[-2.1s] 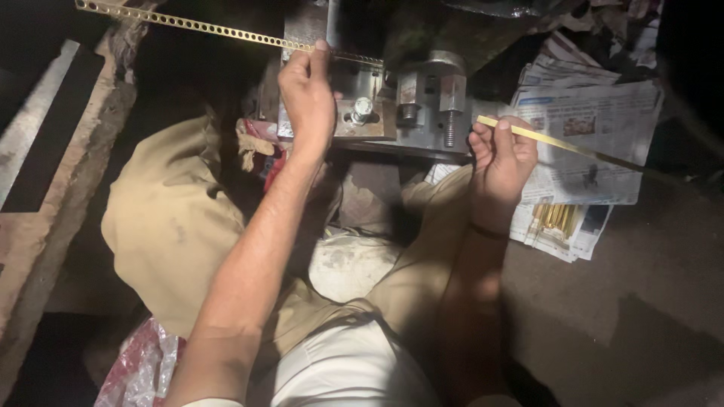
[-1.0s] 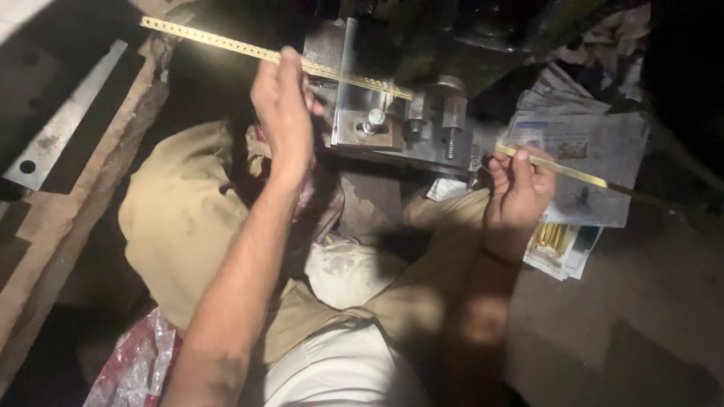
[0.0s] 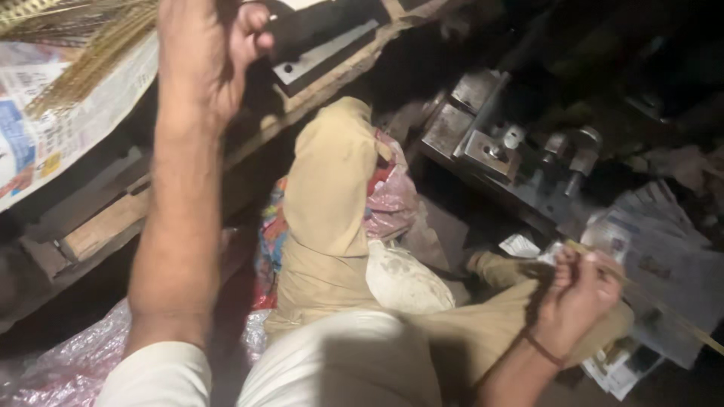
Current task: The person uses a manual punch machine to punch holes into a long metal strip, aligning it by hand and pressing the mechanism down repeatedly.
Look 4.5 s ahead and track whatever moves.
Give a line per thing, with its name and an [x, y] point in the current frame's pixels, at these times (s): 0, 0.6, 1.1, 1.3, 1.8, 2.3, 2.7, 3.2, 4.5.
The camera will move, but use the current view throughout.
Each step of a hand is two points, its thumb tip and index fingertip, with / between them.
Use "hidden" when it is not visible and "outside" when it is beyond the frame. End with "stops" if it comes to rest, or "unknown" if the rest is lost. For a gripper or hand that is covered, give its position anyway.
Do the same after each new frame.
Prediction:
long brass strip: [647, 296] [608, 306] [646, 275] [632, 268] [618, 202] [636, 203] stops
left hand: outside [465, 230]/[461, 230] [430, 223]/[422, 233] [424, 224]/[418, 233] [432, 237]/[421, 244] [433, 248]/[423, 251] [435, 249]/[426, 252] [436, 251]/[428, 253] [439, 254]/[430, 257]
right hand: [594, 254]/[597, 252] [566, 279]/[556, 264] [623, 230]/[614, 221] [612, 224]/[601, 215] [611, 185]/[611, 175] [615, 183]/[613, 172] [609, 190]/[602, 181] [617, 188]/[603, 183] [617, 192]/[602, 182]

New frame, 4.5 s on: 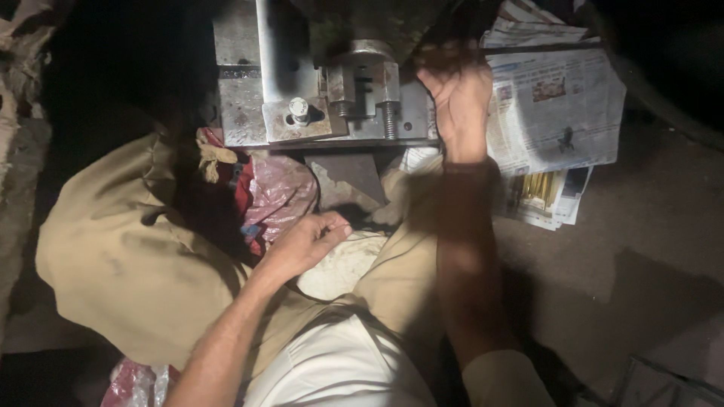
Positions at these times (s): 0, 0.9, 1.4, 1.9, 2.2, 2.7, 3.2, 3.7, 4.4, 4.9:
long brass strip: [489, 51] [496, 50] [493, 53] [487, 49] [477, 46] [471, 53] [474, 54] [469, 53] [463, 50] [454, 55]
left hand: [347, 231]/[344, 234] [349, 232]/[348, 231] [350, 236]/[354, 233] [226, 110]/[243, 124] [262, 10]/[272, 16] [287, 40]/[290, 37] [290, 40]/[295, 40] [291, 43]/[293, 43] [292, 46]/[297, 43] [328, 48]/[310, 42]
right hand: [469, 49]/[451, 48] [477, 43]/[468, 41] [473, 44]/[467, 43] [478, 42]/[470, 42] [476, 45]/[473, 56] [476, 44]/[470, 53] [486, 45]/[475, 47] [483, 41]/[477, 54] [485, 40]/[479, 53] [481, 43]/[478, 45]

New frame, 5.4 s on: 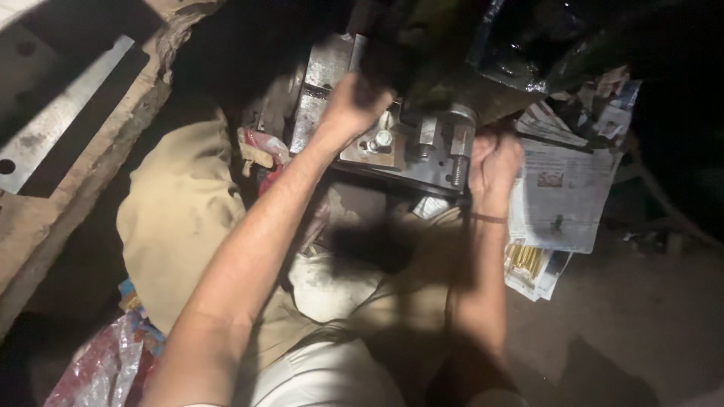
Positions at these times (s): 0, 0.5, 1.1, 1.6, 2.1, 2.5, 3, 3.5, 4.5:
long brass strip: [489, 124] [483, 128] [487, 129] [490, 131] [482, 126] [477, 129] [476, 126] [468, 127] [463, 121]
right hand: [501, 124]/[501, 131] [509, 125]/[496, 119] [506, 124]/[497, 121] [498, 132]/[496, 137] [513, 128]/[504, 126] [506, 136]/[502, 143] [510, 126]/[499, 125] [507, 143]/[502, 141] [515, 127]/[500, 121]

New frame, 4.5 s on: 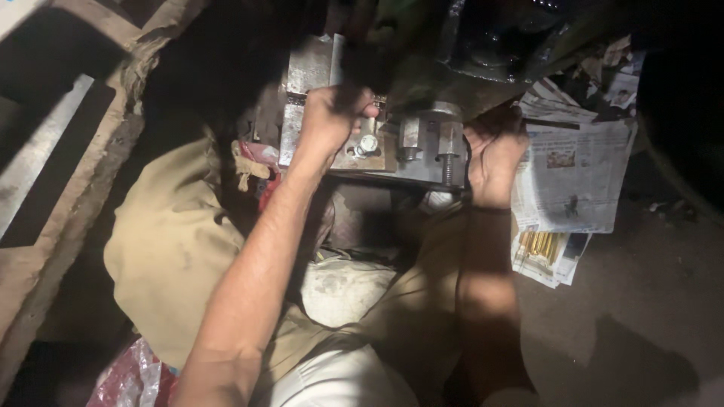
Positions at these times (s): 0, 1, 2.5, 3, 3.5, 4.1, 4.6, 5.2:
long brass strip: [455, 111] [448, 110] [443, 109] [439, 112] [421, 119] [419, 116] [412, 119] [409, 123]
left hand: [369, 91]/[373, 99] [359, 92]/[366, 98] [354, 88]/[362, 102] [357, 92]/[362, 105] [350, 100]/[356, 110] [342, 97]/[346, 107] [346, 101]/[349, 113] [353, 105]/[359, 115]
right hand: [513, 109]/[497, 105] [507, 110]/[499, 112] [511, 107]/[502, 118] [500, 121]/[494, 117] [475, 126]/[470, 124] [491, 126]/[473, 123] [479, 133]/[471, 129] [478, 132]/[473, 131]

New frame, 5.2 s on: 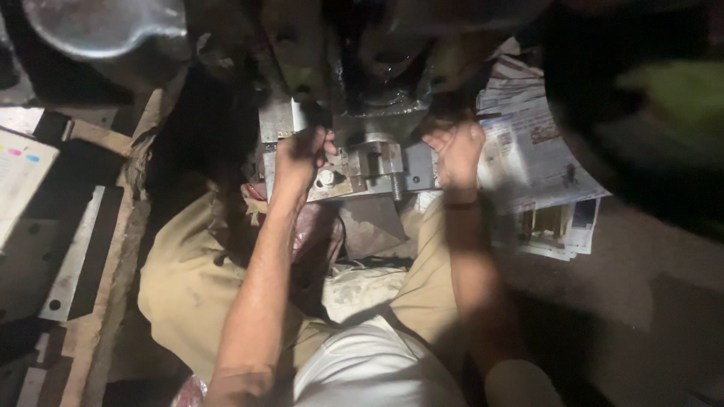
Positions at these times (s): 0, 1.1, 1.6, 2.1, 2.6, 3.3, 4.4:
long brass strip: [385, 130] [381, 128] [376, 130] [373, 129] [371, 129] [368, 129] [359, 129]

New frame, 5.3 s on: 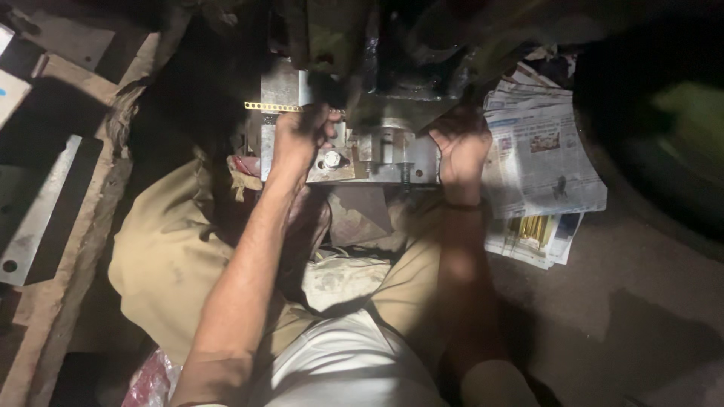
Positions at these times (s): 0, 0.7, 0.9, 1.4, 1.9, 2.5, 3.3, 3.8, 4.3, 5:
long brass strip: [362, 113] [354, 115] [351, 114] [348, 115] [342, 116] [328, 113] [321, 110] [320, 109] [313, 107] [298, 111]
left hand: [324, 107]/[336, 119] [329, 111]/[337, 121] [328, 112]/[337, 120] [327, 111]/[338, 122] [324, 112]/[335, 124] [328, 109]/[332, 116] [324, 108]/[326, 116] [319, 106]/[327, 113] [326, 110]/[327, 118] [308, 108]/[312, 116]
right hand: [477, 115]/[469, 105] [472, 111]/[457, 113] [471, 114]/[461, 108] [471, 116]/[461, 114] [468, 113]/[455, 116] [459, 118]/[454, 111] [461, 110]/[450, 108] [456, 110]/[443, 113] [455, 105]/[438, 108] [446, 107]/[434, 111]

